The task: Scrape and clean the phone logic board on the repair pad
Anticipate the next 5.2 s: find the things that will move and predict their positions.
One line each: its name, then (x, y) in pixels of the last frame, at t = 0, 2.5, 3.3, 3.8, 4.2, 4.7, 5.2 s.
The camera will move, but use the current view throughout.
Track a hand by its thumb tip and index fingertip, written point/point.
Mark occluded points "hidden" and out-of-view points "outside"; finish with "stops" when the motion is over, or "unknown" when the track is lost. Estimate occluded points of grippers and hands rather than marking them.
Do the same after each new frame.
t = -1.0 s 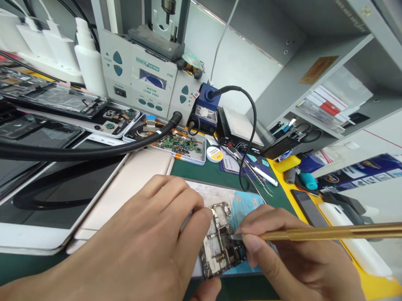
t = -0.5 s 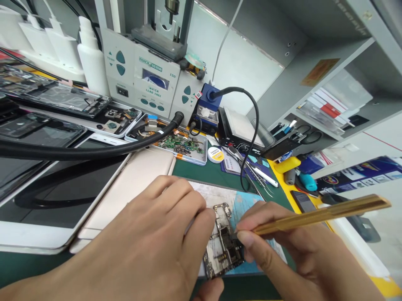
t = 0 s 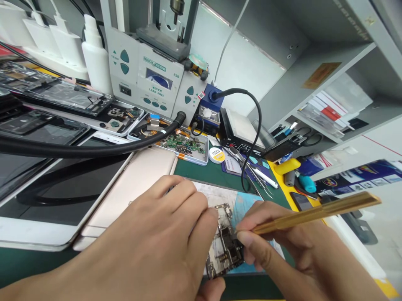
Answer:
gold-handled scraping knife: (308, 216) hidden (330, 250) (320, 227) (319, 229) (323, 228) (312, 226)
left hand: (217, 258)/(206, 240) (203, 245)/(226, 220) unknown

